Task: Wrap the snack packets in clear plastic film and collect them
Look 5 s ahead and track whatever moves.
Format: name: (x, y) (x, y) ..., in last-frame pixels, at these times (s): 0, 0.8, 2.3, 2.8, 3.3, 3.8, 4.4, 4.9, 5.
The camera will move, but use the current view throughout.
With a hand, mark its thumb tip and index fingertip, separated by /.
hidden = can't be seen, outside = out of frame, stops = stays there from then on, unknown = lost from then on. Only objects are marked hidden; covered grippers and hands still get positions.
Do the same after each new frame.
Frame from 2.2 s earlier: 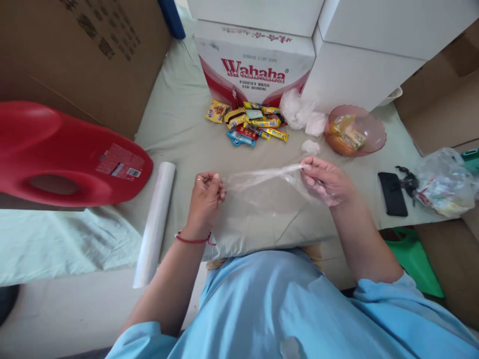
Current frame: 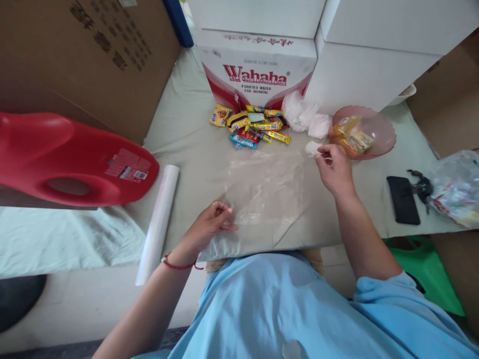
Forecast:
clear plastic film sheet: (265, 194) (287, 180) (274, 193) (272, 187) (267, 186) (262, 201) stops
red snack packet: (249, 136) (249, 136) (249, 136) (249, 136) (249, 136) (249, 136) (247, 137) (276, 146) (284, 145)
left hand: (237, 209)/(229, 213) (285, 210)/(289, 208) (236, 186)/(240, 174) (241, 190)/(239, 195) (223, 194)/(215, 194) (255, 191)/(257, 180) (245, 190)/(248, 175) unknown
right hand: (311, 157)/(312, 154) (254, 227)/(243, 213) (238, 245)/(228, 236) (252, 213)/(244, 203) (249, 213)/(244, 198) (249, 217)/(245, 201) (253, 145)/(251, 140) (276, 146)/(275, 146) (287, 148)/(286, 147)

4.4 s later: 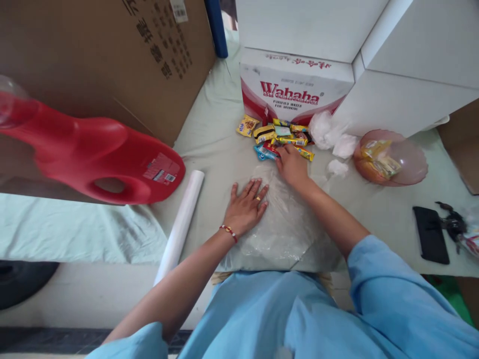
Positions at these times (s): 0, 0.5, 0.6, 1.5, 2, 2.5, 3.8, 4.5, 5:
red snack packet: (274, 151) (304, 163) (312, 163) (307, 170) (307, 170) (307, 170) (283, 210) (287, 210) (287, 210)
mint green snack packet: (282, 131) (282, 131) (282, 131) (283, 123) (289, 199) (278, 212) (287, 218) stops
right hand: (279, 158)/(276, 152) (304, 163)/(302, 162) (314, 167)/(312, 165) (298, 121)/(295, 122) (309, 208)/(304, 205) (285, 223)/(277, 210) (284, 226)/(281, 204) (317, 244)/(309, 233) (320, 246)/(315, 240)

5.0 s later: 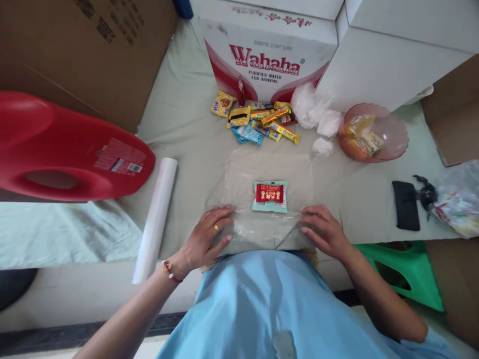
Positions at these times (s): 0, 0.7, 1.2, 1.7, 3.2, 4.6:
clear plastic film sheet: (268, 199) (268, 199) (266, 201) (267, 189) (262, 188) (264, 200)
red snack packet: (269, 193) (260, 191) (267, 191) (267, 191) (265, 195) (264, 197)
mint green snack packet: (269, 200) (269, 200) (269, 200) (269, 200) (273, 208) (261, 209)
left hand: (228, 234)/(234, 224) (237, 223)/(243, 204) (223, 239)/(230, 235) (224, 185)/(226, 187) (268, 208)/(279, 197) (215, 188)/(219, 183)
right hand: (302, 226)/(297, 220) (268, 206)/(255, 194) (298, 238)/(293, 229) (302, 189)/(297, 189) (270, 188)/(266, 191) (267, 214)/(252, 206)

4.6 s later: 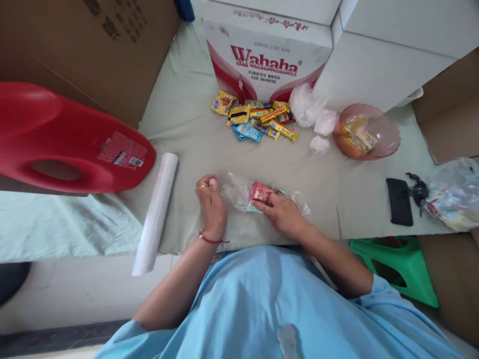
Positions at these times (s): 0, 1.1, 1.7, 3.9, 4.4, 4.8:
clear plastic film sheet: (263, 196) (275, 198) (254, 190) (362, 134) stops
mint green snack packet: (260, 202) (272, 200) (250, 199) (362, 136) (363, 134) (365, 132)
left hand: (216, 183)/(220, 179) (270, 218)/(278, 199) (268, 223)/(274, 209) (232, 217)/(237, 214) (232, 218)/(239, 216) (233, 219)/(240, 217)
right hand: (266, 210)/(252, 202) (294, 203)/(298, 197) (260, 183)/(259, 186) (370, 115)/(378, 118) unknown

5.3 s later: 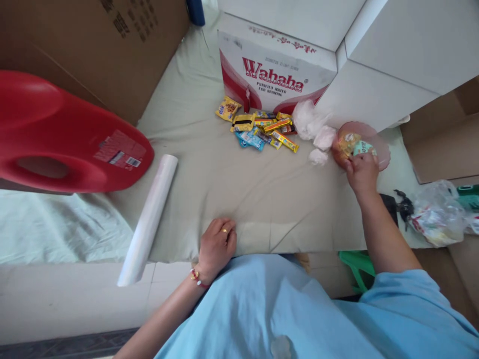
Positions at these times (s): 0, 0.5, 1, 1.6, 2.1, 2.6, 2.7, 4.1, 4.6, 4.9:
clear plastic film sheet: (318, 157) (317, 157) (286, 201) (289, 195) (290, 193) (284, 197) (283, 200) (286, 193) (269, 201) (270, 194)
left hand: (230, 228)/(237, 227) (229, 230)/(236, 230) (283, 219)/(275, 208) (272, 191)/(267, 194) (275, 195)/(272, 196) (264, 192)/(262, 173) (277, 203)/(271, 178) (259, 180)/(255, 179) (242, 174)/(244, 177) (254, 174)/(246, 182)
right hand: (344, 163)/(344, 162) (319, 164)/(318, 164) (291, 206)/(290, 209) (303, 205)/(303, 207) (317, 194)/(309, 192) (294, 204)/(293, 203) (287, 210)/(284, 209) (311, 207)/(310, 210) (297, 209)/(296, 213) (319, 206)/(320, 209)

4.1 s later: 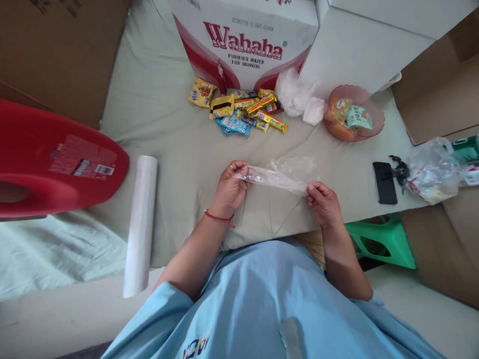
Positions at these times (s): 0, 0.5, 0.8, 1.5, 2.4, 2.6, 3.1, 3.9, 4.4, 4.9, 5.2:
clear plastic film sheet: (280, 176) (264, 187) (264, 179) (275, 174) (268, 183) (265, 193) (259, 188) (264, 192) stops
left hand: (251, 167)/(246, 167) (230, 163)/(234, 167) (243, 162)/(237, 171) (257, 170)/(247, 172) (239, 165)/(241, 184) (239, 164)/(241, 185) (230, 180)/(227, 163) (213, 196)/(221, 177) (249, 183)/(251, 165) stops
right hand: (308, 186)/(308, 189) (294, 191)/(295, 195) (317, 184)/(318, 187) (282, 192)/(281, 193) (315, 175)/(298, 180) (286, 182)/(286, 187) (288, 183)/(291, 186) (303, 180)/(304, 181) (313, 173)/(311, 180) (297, 162)/(299, 166) (301, 156)/(303, 163)

